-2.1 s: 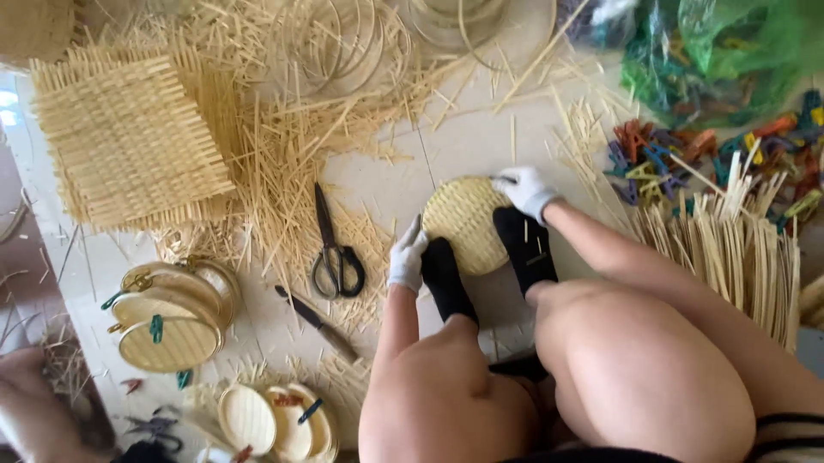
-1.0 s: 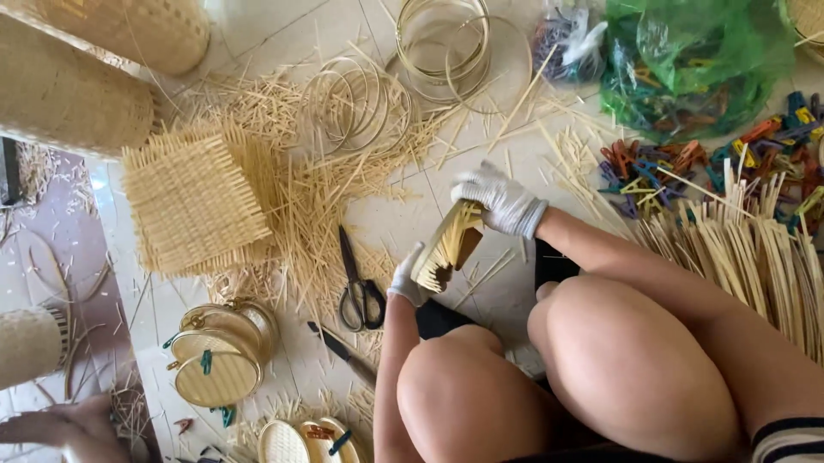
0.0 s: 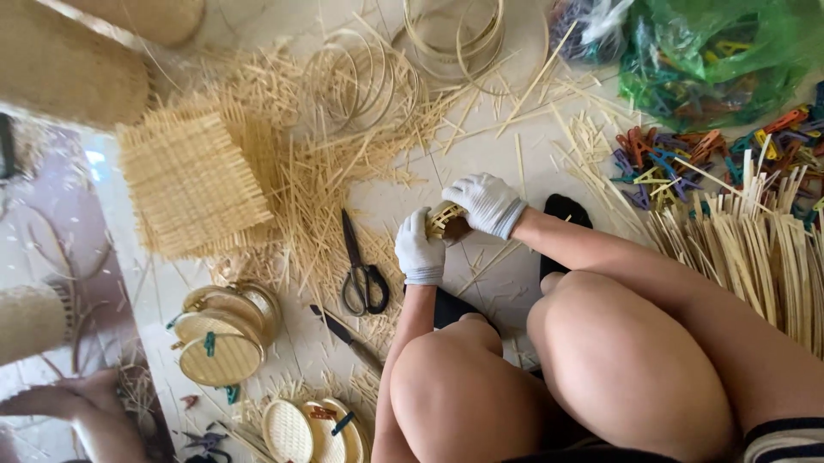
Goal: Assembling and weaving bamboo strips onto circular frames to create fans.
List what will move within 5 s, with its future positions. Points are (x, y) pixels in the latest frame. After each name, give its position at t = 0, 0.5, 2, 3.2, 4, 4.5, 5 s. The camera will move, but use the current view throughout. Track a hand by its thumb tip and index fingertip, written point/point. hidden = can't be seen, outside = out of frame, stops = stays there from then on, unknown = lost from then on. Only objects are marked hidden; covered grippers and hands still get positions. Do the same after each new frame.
round woven bamboo disc with hoop rim: (444, 220) (453, 201) (466, 198) (467, 231) (476, 220) (483, 218) (487, 211)
wooden disc mold with block handle: (456, 229) (454, 205) (466, 200) (457, 221) (462, 219) (466, 224) (470, 217)
black scissors: (358, 268) (358, 268) (358, 268) (423, 283) (459, 276) stops
left hand: (159, 263)/(168, 224) (50, 324)/(20, 291) (91, 375)/(108, 356) (436, 300)/(423, 304) (457, 305)/(449, 293) stops
right hand: (463, 209)/(447, 195) (459, 233)/(444, 189) (451, 217)/(448, 168) (482, 216)/(462, 204) (489, 223)/(463, 213) (490, 225)/(474, 179) (496, 225)/(477, 173)

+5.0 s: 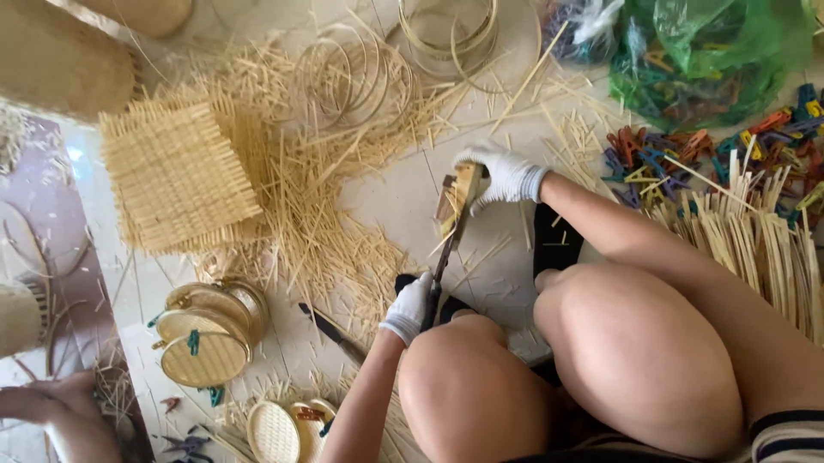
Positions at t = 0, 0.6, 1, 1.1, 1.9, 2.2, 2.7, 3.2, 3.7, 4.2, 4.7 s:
round woven bamboo disc with hoop rim: (465, 197) (473, 189) (468, 193) (470, 189) (476, 192) (477, 196) (476, 196) (478, 196) (473, 185) stops
wooden disc mold with block handle: (448, 202) (454, 192) (451, 194) (451, 193) (455, 197) (461, 189) (460, 188) (460, 189) (456, 181) stops
left hand: (431, 291)/(430, 286) (442, 286)/(435, 283) (446, 280)/(439, 271) (429, 267)/(433, 282) (437, 300)/(435, 290) (448, 282)/(442, 281) (456, 279)/(447, 266) (452, 281)/(444, 272) (433, 259)/(439, 277) (432, 266)/(437, 285) (442, 282)/(434, 277)
right hand: (473, 210)/(455, 158) (477, 201)/(459, 144) (470, 212)/(456, 149) (472, 209)/(469, 129) (485, 205)/(470, 161) (487, 209)/(476, 165) (482, 208)/(468, 162) (482, 204)/(469, 153) (480, 199)/(465, 129) (489, 197)/(470, 152) (481, 199)/(461, 135)

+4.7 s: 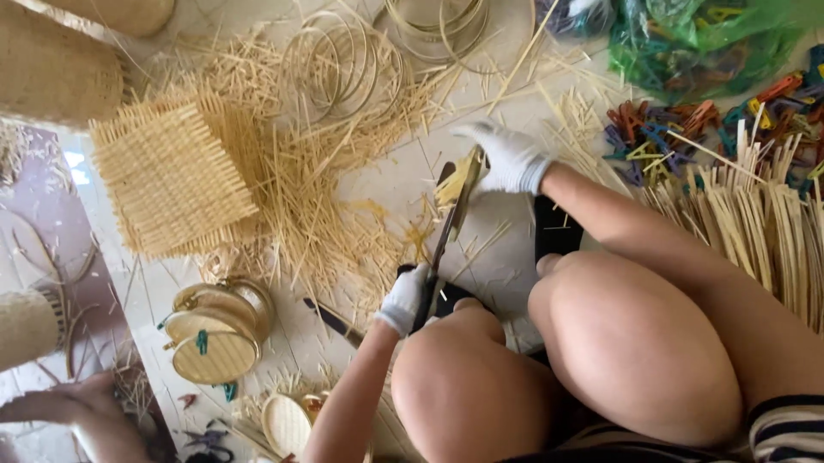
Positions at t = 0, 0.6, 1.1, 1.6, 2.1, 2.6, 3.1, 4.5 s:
round woven bamboo disc with hoop rim: (467, 186) (471, 185) (471, 190) (469, 190) (469, 196) (466, 197) (498, 195) (455, 207)
wooden disc mold with block handle: (448, 183) (453, 189) (457, 184) (455, 183) (453, 190) (452, 190) (487, 194) (455, 209)
black scissors: (438, 255) (440, 254) (443, 256) (444, 251) (445, 254) (445, 254) (367, 257) (355, 236)
left hand: (440, 283)/(432, 278) (432, 273)/(440, 281) (440, 273)/(446, 281) (450, 280)/(440, 277) (444, 281)/(438, 269) (444, 281)/(438, 270) (382, 267)/(366, 271) (409, 198)/(417, 199)
right hand: (474, 198)/(450, 134) (475, 194)/(469, 146) (478, 199)/(478, 160) (476, 206)/(472, 161) (471, 214)/(470, 172) (469, 218)/(465, 167) (502, 163)/(501, 146) (477, 181)/(473, 169)

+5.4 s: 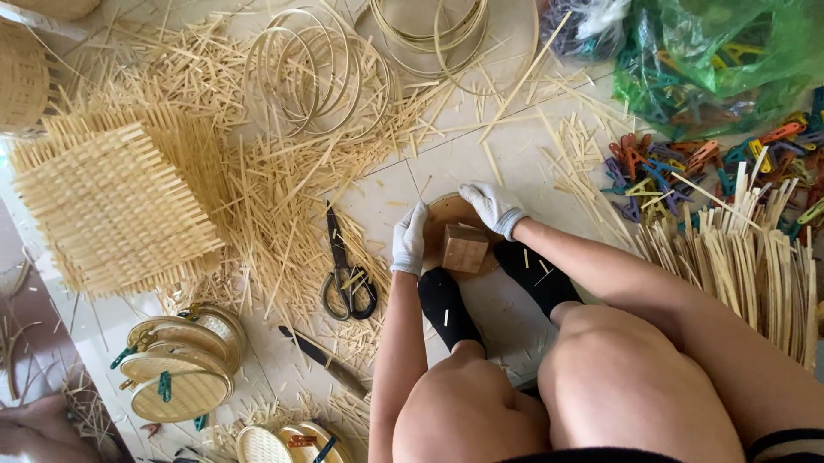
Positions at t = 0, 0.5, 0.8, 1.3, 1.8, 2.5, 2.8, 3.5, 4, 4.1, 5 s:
wooden disc mold with block handle: (461, 239) (460, 239) (453, 228) (456, 236) (461, 236) (311, 228) (293, 243) stops
left hand: (421, 207)/(431, 208) (422, 207)/(431, 206) (411, 201)/(419, 201) (417, 205)/(426, 207) (479, 253)/(474, 211) (333, 219)/(298, 210) (393, 229)/(394, 214) (402, 213)/(401, 208) (419, 215)/(413, 217) (415, 212)/(410, 213) (423, 209)/(419, 207)
right hand: (462, 188)/(462, 189) (461, 186)/(460, 190) (477, 177)/(476, 178) (465, 189)/(464, 194) (466, 188)/(464, 185) (462, 191)/(456, 187) (433, 195)/(433, 196) (493, 201)/(495, 195) (434, 203)/(438, 198) (440, 196)/(439, 194) (455, 192)/(454, 191)

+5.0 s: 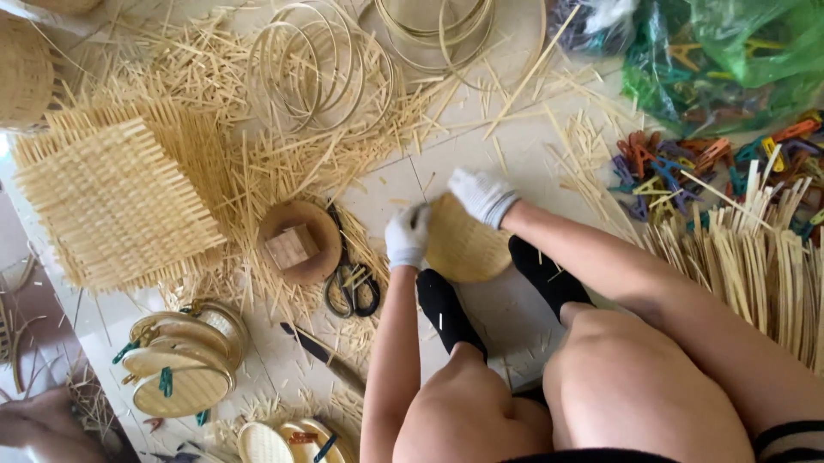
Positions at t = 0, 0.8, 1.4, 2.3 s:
left hand: (426, 208)/(423, 206) (423, 215)/(419, 213) (419, 231)/(413, 231) (422, 238)/(413, 232)
right hand: (459, 191)/(458, 190) (446, 195)/(444, 191) (760, 260)/(816, 244) (751, 289)/(766, 283)

